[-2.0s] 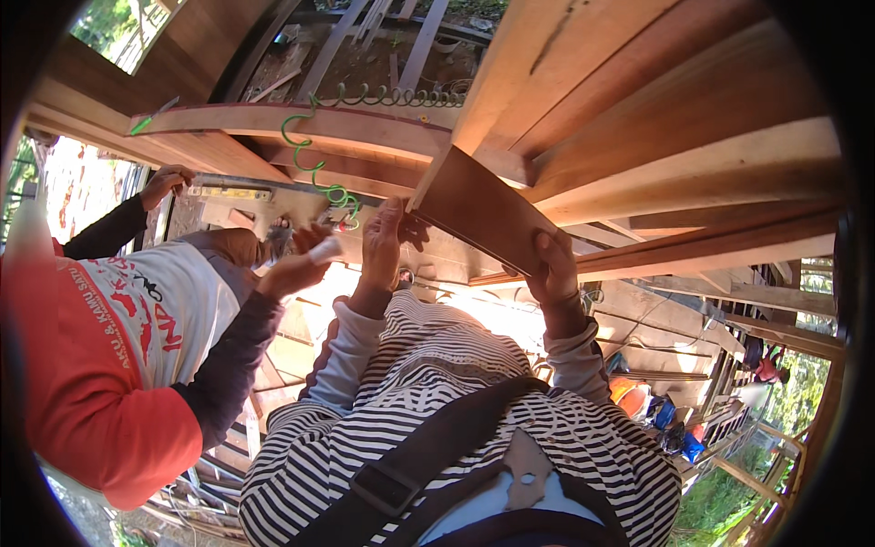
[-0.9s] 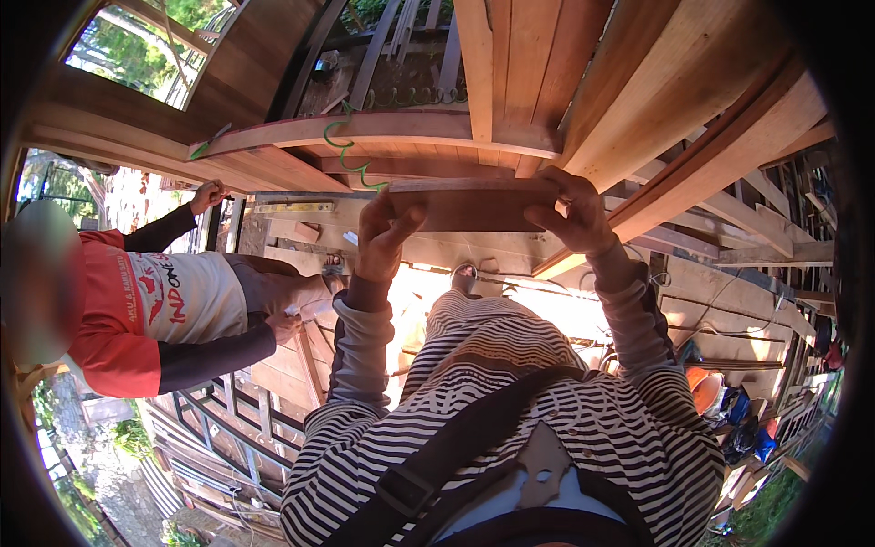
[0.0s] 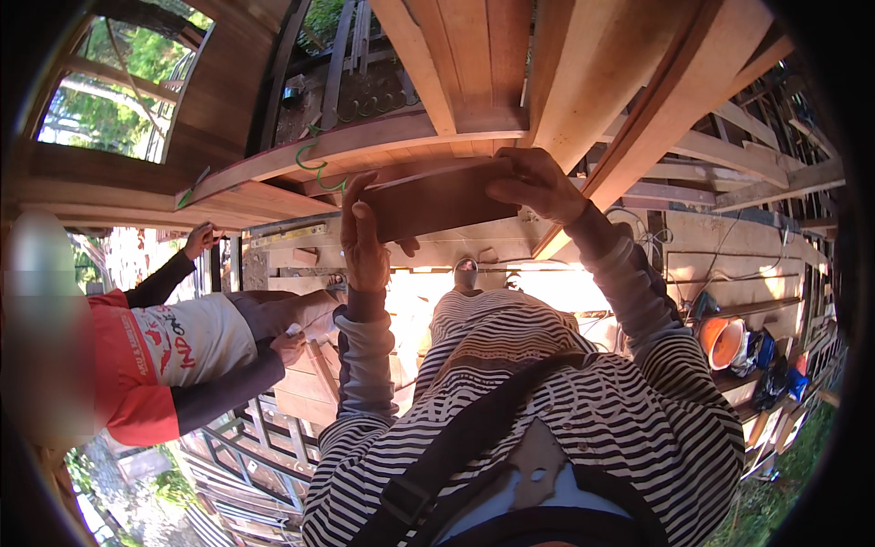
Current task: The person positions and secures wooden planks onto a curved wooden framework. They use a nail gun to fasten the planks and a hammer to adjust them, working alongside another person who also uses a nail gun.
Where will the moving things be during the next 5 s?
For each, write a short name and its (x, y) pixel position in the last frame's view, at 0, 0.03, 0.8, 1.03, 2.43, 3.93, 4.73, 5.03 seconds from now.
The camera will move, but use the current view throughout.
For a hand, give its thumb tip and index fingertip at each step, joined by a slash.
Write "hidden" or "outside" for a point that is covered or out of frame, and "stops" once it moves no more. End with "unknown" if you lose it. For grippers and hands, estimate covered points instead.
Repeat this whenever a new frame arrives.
short reddish-brown wooden plank: (437, 200) (437, 198) (431, 188) (434, 189) (443, 220) (427, 293) (423, 277) (420, 278)
left hand: (354, 205)/(375, 176) (354, 204)/(376, 177) (391, 227)/(373, 175) (394, 230)/(375, 178) (437, 220)/(432, 208) (415, 287)/(417, 288) (417, 278)/(418, 274) (411, 277)/(411, 273)
right hand: (492, 192)/(487, 182) (491, 191)/(486, 182) (477, 158)/(472, 173) (478, 159)/(473, 173) (450, 217)/(450, 206) (395, 203)/(399, 218) (423, 271)/(426, 260) (428, 274)/(424, 265)

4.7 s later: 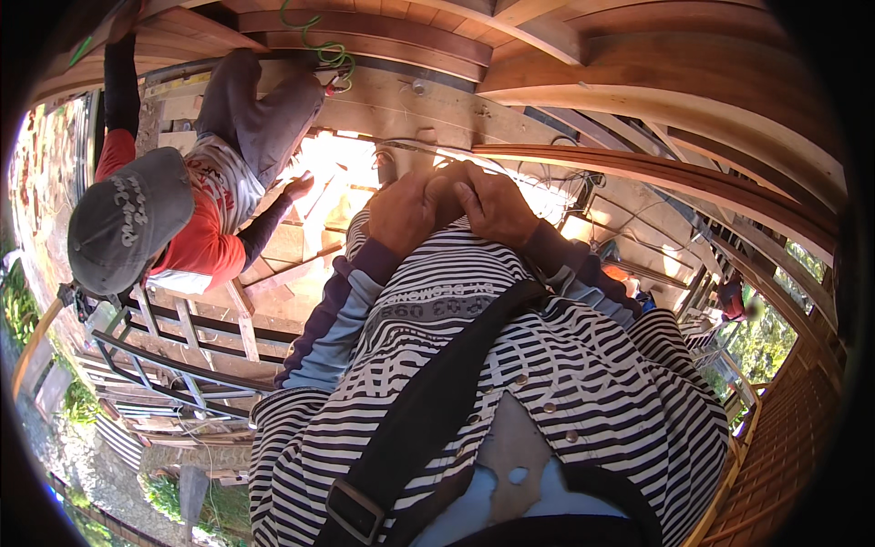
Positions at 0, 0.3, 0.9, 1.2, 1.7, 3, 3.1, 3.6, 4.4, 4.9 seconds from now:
short reddish-brown wooden plank: (448, 191) (450, 194) (447, 203) (437, 211) (463, 228) (488, 238) (489, 230) (483, 209) (485, 225) (480, 233)
left hand: (437, 189)/(433, 181) (441, 190)/(435, 181) (435, 201)/(429, 189) (423, 191)/(432, 192) (462, 209)/(463, 203) (493, 227)/(484, 223) (494, 220)/(479, 218) (464, 208)/(457, 204) (504, 245)/(476, 206) (501, 256)/(469, 210)
right hand: (460, 189)/(461, 173) (464, 193)/(456, 178) (457, 204)/(450, 189) (485, 159)/(467, 173) (514, 96)/(531, 136) (478, 140)/(504, 161) (488, 121)/(512, 146) (501, 210)/(491, 193) (498, 218)/(484, 197) (497, 237)/(485, 203)

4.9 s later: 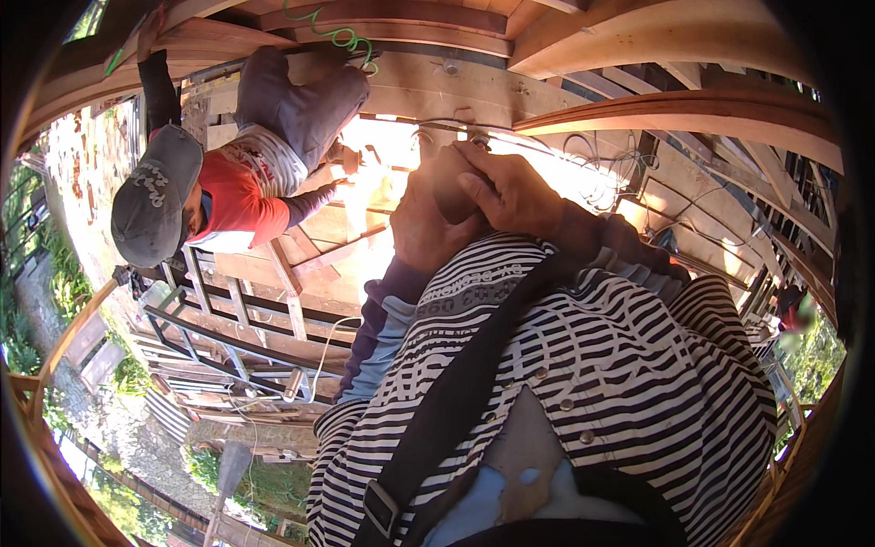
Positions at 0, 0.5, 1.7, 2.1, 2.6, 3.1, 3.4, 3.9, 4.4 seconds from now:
short reddish-brown wooden plank: (455, 182) (450, 185) (451, 186) (452, 186) (455, 186) (453, 181) (456, 179) (467, 178) (445, 145)
left hand: (486, 210)/(444, 158) (486, 211)/(440, 158) (485, 212)/(437, 160) (486, 211)/(444, 160) (488, 211)/(456, 160) (482, 209)/(442, 157) (481, 207)/(434, 156) (492, 207)/(453, 157) (403, 186)/(393, 152)
right hand: (467, 181)/(458, 148) (467, 193)/(455, 155) (468, 192)/(457, 157) (472, 190)/(460, 157) (473, 189)/(461, 157) (476, 153)/(461, 140) (482, 131)/(470, 144) (460, 163)/(462, 154) (479, 88)/(470, 101)

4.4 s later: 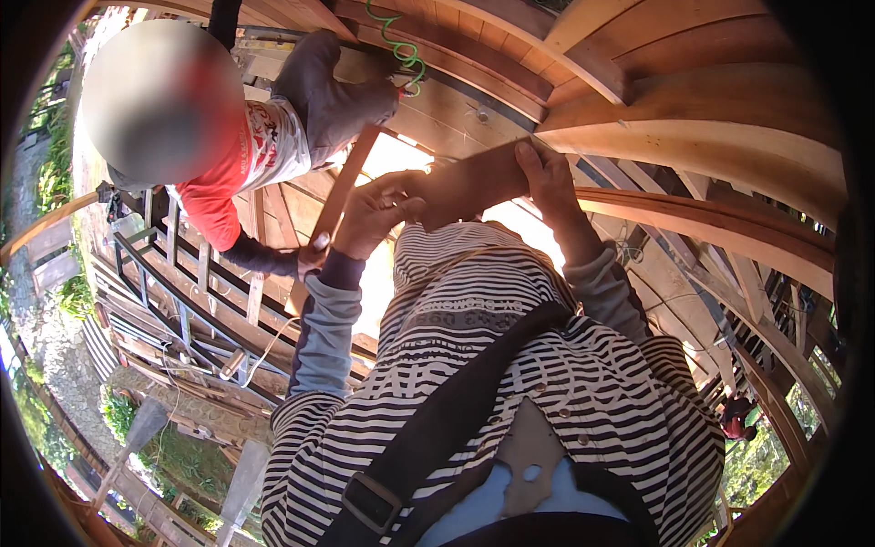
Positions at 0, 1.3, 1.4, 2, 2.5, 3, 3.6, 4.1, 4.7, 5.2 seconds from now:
short reddish-brown wooden plank: (472, 185) (482, 174) (479, 172) (449, 180) (399, 167) (384, 160) (385, 163) (383, 168) (379, 176) (380, 176)
left hand: (424, 207)/(425, 175) (424, 195)/(412, 157) (423, 194)/(416, 162) (442, 176)/(434, 176) (395, 165)/(392, 165) (380, 157)/(380, 159) (382, 158)/(380, 159) (379, 164)/(378, 166) (377, 170)/(377, 175) (377, 169)/(378, 173)
right hand: (518, 145)/(504, 154) (545, 149)/(531, 142) (538, 147)/(526, 143) (454, 168)/(452, 166) (433, 109)/(430, 110) (416, 88)/(414, 85) (417, 96)/(414, 95) (411, 87)/(413, 82) (396, 76)/(396, 73) (408, 80)/(409, 75)

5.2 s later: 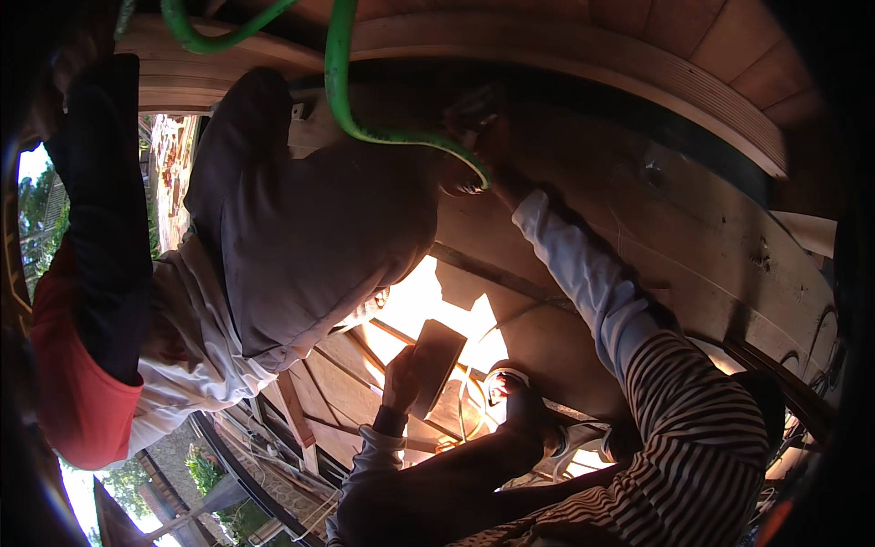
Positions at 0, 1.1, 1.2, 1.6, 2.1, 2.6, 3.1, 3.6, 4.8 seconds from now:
short reddish-brown wooden plank: (433, 364) (463, 346) (465, 344) (482, 333) (527, 314) (527, 320) (509, 300) (520, 276) (524, 263)
pneumatic nail gun with green hose: (468, 134) (578, 179) (578, 177) (573, 178) (580, 177) (580, 177) (591, 177) (602, 274) (548, 233)
left hand: (423, 352)/(430, 353) (447, 332)/(453, 339) (450, 330)/(455, 336) (471, 322)/(472, 318) (517, 297)/(517, 302) (520, 305)/(518, 313) (506, 287)/(506, 290) (518, 267)/(508, 254) (518, 247)/(499, 247)
right hand: (450, 121)/(450, 110) (552, 145)/(537, 133) (557, 144)/(536, 137) (640, 150)/(590, 142) (605, 215)/(611, 183) (567, 223)/(533, 203) (615, 215)/(565, 197) (613, 306)/(581, 258) (536, 267)/(559, 265)

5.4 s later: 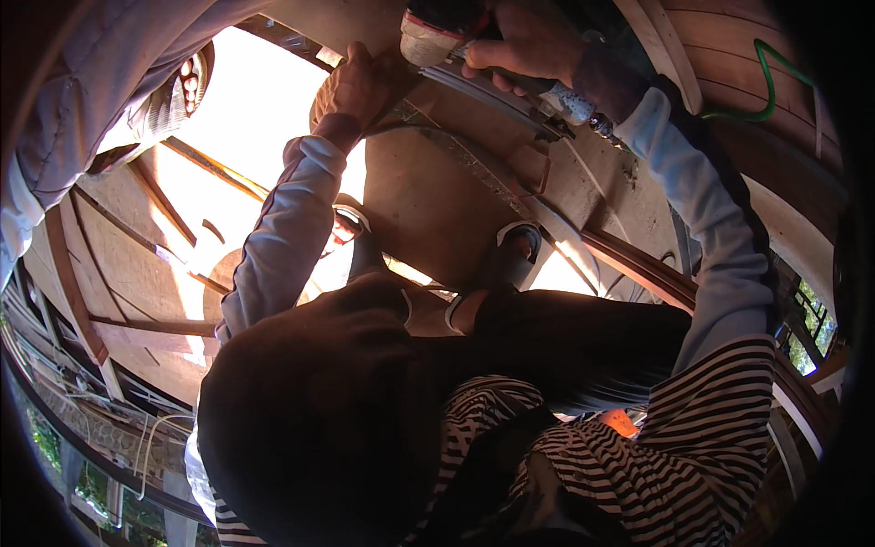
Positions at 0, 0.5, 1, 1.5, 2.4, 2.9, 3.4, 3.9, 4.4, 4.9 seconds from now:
pneumatic nail gun with green hose: (462, 41) (463, 42) (462, 44) (464, 39) (451, 32) (451, 32) (451, 35) (485, 19) (511, 21) (506, 36)
left hand: (404, 74)/(372, 61) (398, 78)/(383, 64) (385, 65)/(372, 57) (385, 63)/(376, 56) (374, 61)/(373, 60) (380, 65)/(373, 63) (376, 61)/(371, 60) (373, 67)/(365, 64) (364, 80)/(364, 79) (389, 116)/(370, 68)
right hand: (466, 54)/(485, 68) (463, 48)/(482, 70) (463, 53)/(487, 72) (467, 48)/(494, 67) (457, 42)/(469, 58) (453, 39)/(471, 58) (455, 43)/(469, 61) (495, 31)/(499, 41) (530, 36)/(522, 30) (528, 53)/(521, 43)

